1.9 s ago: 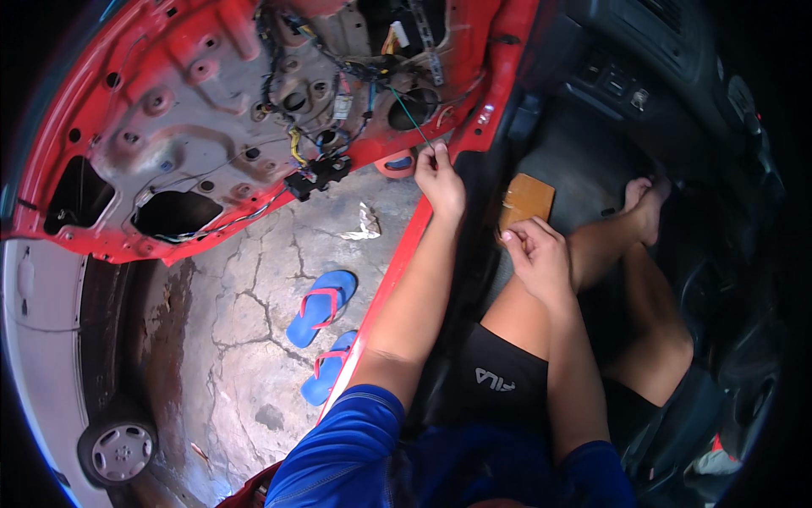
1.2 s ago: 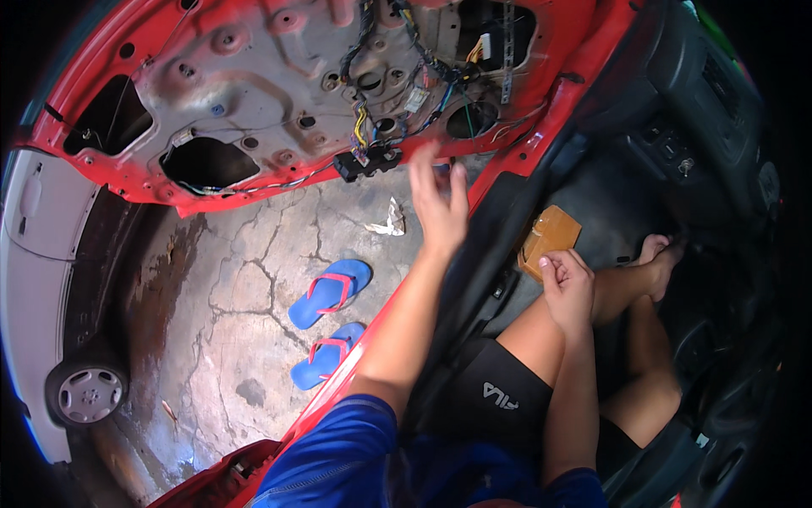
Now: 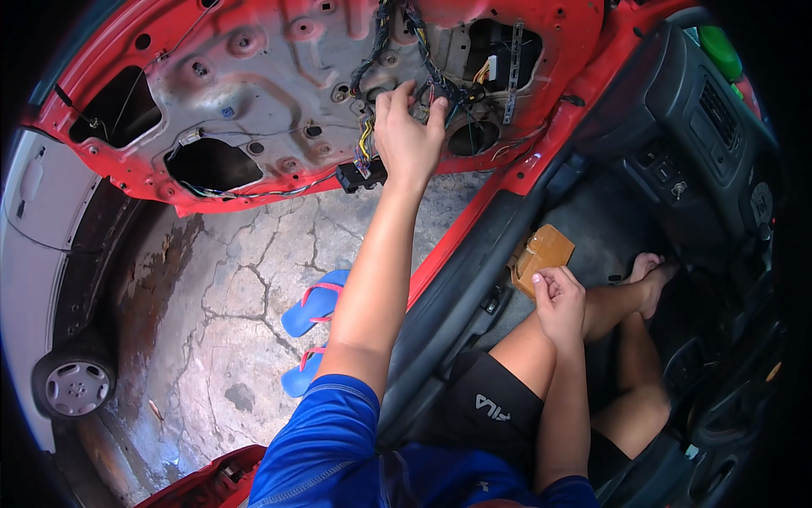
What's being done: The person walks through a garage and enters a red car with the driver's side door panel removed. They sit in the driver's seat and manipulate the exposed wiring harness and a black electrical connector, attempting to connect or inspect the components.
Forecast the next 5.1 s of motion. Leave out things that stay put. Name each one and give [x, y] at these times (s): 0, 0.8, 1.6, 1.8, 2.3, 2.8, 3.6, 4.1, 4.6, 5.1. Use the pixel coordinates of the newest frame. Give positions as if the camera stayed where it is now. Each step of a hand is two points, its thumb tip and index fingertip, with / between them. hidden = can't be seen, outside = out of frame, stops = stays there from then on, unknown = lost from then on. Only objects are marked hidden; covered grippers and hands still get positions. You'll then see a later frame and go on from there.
black power window switch module: [359, 175] [359, 175] [368, 181] [392, 213] [458, 242] [463, 253] [475, 251] [467, 244] [484, 251] [474, 247]
multicolored wiring harness with white connector: [365, 144] hidden [376, 148] [383, 164] [412, 166] [411, 170] [416, 167] [413, 162] [420, 167] [417, 167]
left hand: [436, 102]/[414, 87] [404, 95]/[387, 86] [369, 198]/[344, 184] [387, 219]/[353, 192] [439, 279]/[395, 193] [427, 272]/[388, 203] [455, 272]/[397, 193] [439, 258]/[377, 176] [467, 270]/[417, 192] [449, 241]/[409, 191]
right hand: [537, 276]/[540, 277] [538, 275]/[541, 277] [540, 276]/[542, 278] [534, 278]/[537, 277] [468, 268]/[515, 205] [473, 301]/[534, 222] [468, 276]/[526, 210] [482, 290]/[525, 212] [483, 276]/[524, 211] [478, 261]/[514, 211]

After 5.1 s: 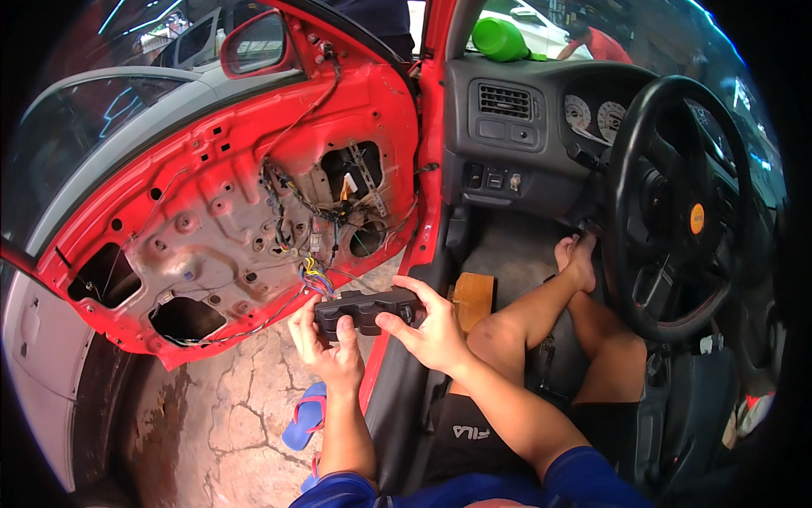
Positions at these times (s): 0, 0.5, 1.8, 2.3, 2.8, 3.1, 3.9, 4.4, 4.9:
black power window switch module: [367, 312] [367, 313] [344, 325] [342, 337] [340, 343] [341, 344] [306, 347] [304, 349] [309, 343]
multicolored wiring harness with white connector: [316, 278] [319, 279] [327, 281] [310, 301] [312, 302] [308, 304] [287, 267] [309, 329] [312, 324]
left hand: [351, 316]/[317, 295] [344, 328]/[311, 296] [358, 319]/[328, 305] [309, 337]/[339, 296] [313, 340]/[326, 305] [311, 343]/[329, 302] [298, 337]/[300, 309] [311, 344]/[303, 304] [320, 337]/[306, 298]
right hand: [380, 321]/[397, 278] [378, 337]/[394, 280] [368, 312]/[359, 290] [342, 324]/[334, 305] [324, 321]/[324, 312] [321, 320]/[320, 313] [315, 319]/[303, 322] [318, 315]/[311, 315] [324, 311]/[320, 310]

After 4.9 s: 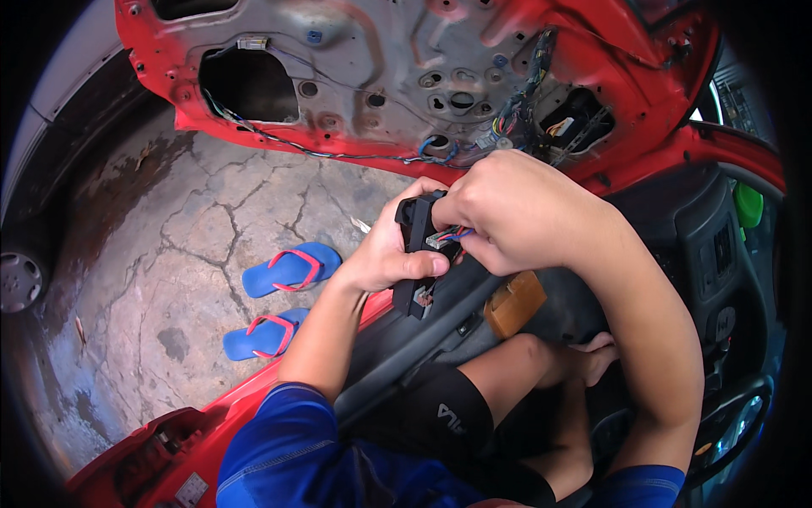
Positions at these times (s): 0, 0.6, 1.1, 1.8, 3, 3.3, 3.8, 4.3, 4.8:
black power window switch module: [417, 249] [424, 223] [430, 229] [422, 223] [422, 227] [424, 228] [431, 250] [457, 253] [463, 251]
multicolored wiring harness with white connector: [448, 236] [448, 231] [452, 234] [446, 224] [447, 223] [449, 227] [464, 188] [493, 201] [493, 201]
left hand: [449, 263]/[451, 193] [467, 237]/[441, 185] [481, 244]/[452, 197] [464, 238]/[447, 194] [463, 249]/[446, 196] [472, 239]/[446, 198] [429, 213]/[439, 174] [444, 210]/[464, 199] [460, 213]/[466, 190]
right hand: [479, 238]/[473, 230] [477, 233]/[476, 221] [479, 240]/[478, 227] [479, 227]/[473, 220] [478, 225]/[474, 217] [473, 216]/[465, 205] [478, 200]/[461, 172] [487, 306]/[490, 292] [454, 294]/[454, 286]

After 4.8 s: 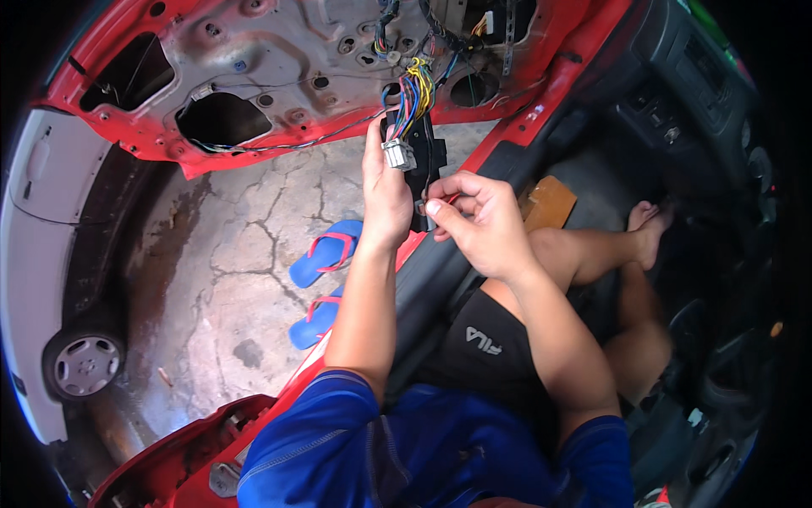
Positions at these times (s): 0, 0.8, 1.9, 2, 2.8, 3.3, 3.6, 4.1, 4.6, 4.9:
black power window switch module: [421, 165] [438, 169] [429, 160] [433, 161] [580, 288] [638, 372] [673, 368] [679, 330] [686, 333] [646, 354]
left hand: [397, 133]/[405, 114] [419, 140]/[422, 133] [401, 139]/[432, 150] [405, 142]/[440, 156] [573, 270]/[575, 238] [619, 370]/[647, 327] [660, 364]/[676, 345] [672, 332]/[682, 306] [679, 324]/[690, 308] [663, 326]/[673, 309]
right hand: [427, 205]/[427, 199] [434, 205]/[433, 201] [440, 191]/[439, 187] [441, 191]/[439, 188] [592, 320]/[568, 319] [634, 394]/[660, 376] [659, 399]/[675, 400] [647, 404]/[651, 403] [647, 402]/[652, 401] [653, 400]/[661, 394]

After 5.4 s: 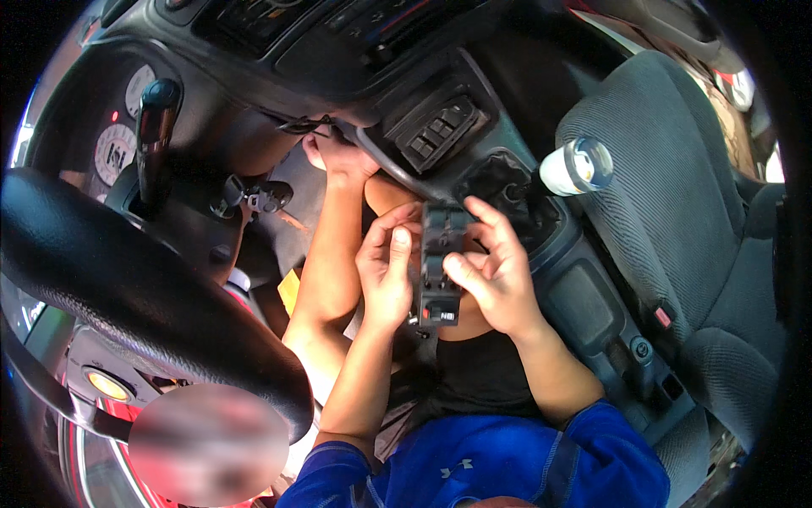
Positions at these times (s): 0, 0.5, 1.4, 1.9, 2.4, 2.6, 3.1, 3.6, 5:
black power window switch module: [440, 264] [397, 259] [389, 254] [385, 252] [436, 206] [392, 219] [357, 255] [431, 223] [360, 222]
window switch panel with gray bezel: [435, 130] [435, 130] [435, 131] [445, 167] [468, 159] [450, 188] [442, 186] [458, 169] [444, 129]
left hand: [406, 231]/[411, 207] [412, 322]/[388, 287] [372, 337]/[335, 315] [416, 279]/[366, 255] [459, 236]/[402, 212] [410, 254]/[363, 228] [324, 244]/[365, 216] [404, 202]/[405, 168] [377, 230]/[364, 193]
right hand: [449, 261]/[470, 201] [426, 272]/[438, 217] [448, 118]/[471, 105] [458, 167]/[472, 134] [465, 191]/[472, 158] [466, 189]/[470, 156] [466, 182]/[461, 149] [461, 185]/[455, 156] [458, 127]/[478, 118]

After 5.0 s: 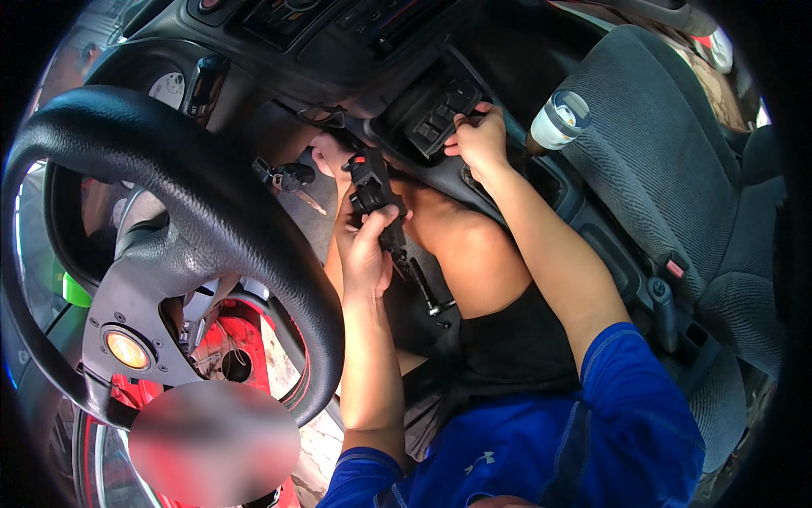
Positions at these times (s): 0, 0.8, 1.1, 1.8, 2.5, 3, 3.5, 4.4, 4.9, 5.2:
black power window switch module: [376, 201] [441, 104] [435, 107] [435, 107] [435, 107] [435, 107] [435, 107] [435, 107] hidden hidden
left hand: [392, 210]/[376, 178] [427, 124]/[409, 93] [420, 138]/[402, 106] [363, 269]/[352, 251] [346, 259]/[329, 245] [251, 319]/[243, 311] unknown
right hand: [455, 116]/[473, 106] [444, 169]/[448, 153] [440, 174]/[441, 167] [436, 214]/[427, 208] [434, 223]/[428, 216] [286, 156]/[275, 138] [256, 191]/[246, 165] [280, 180]/[269, 155] [267, 181]/[259, 168] [272, 181]/[261, 171]

